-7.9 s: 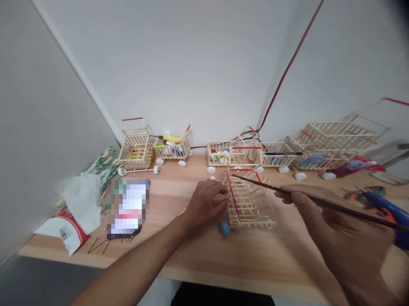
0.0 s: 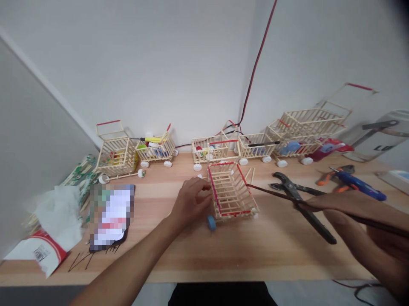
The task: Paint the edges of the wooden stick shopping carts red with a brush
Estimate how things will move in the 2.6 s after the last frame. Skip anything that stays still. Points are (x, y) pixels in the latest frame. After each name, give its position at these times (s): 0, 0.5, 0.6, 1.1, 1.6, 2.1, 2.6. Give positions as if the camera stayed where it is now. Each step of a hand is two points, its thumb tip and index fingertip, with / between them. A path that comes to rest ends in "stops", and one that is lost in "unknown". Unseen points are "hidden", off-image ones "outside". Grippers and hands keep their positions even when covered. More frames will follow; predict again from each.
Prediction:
long thin dark paintbrush: hidden hidden hidden (331, 186) (321, 177) (315, 179) (281, 186)

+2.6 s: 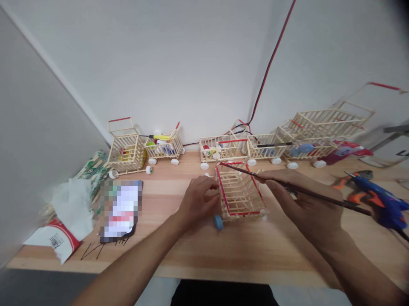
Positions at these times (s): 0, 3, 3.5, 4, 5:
long thin dark paintbrush: (295, 188) hidden hidden (356, 181) hidden

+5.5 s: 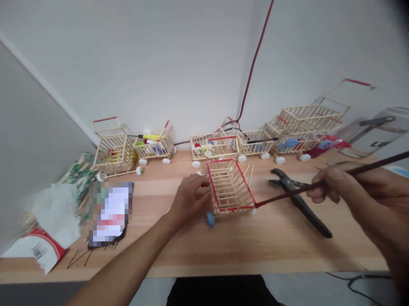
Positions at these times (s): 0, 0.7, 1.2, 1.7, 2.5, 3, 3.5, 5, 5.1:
long thin dark paintbrush: hidden (330, 170) (325, 162) (322, 155) (328, 165) (318, 180) (308, 197) (291, 192) (301, 186)

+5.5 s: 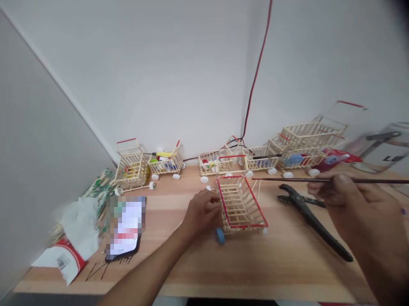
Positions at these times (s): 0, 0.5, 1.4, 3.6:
long thin dark paintbrush: (332, 180) (312, 165) (304, 188) hidden
left hand: (220, 207)/(220, 205) (226, 204)/(229, 200) (227, 201)/(229, 197) (225, 200)/(228, 197)
right hand: (328, 177)/(317, 183) (323, 162)/(313, 167) (272, 182)/(264, 179) unknown

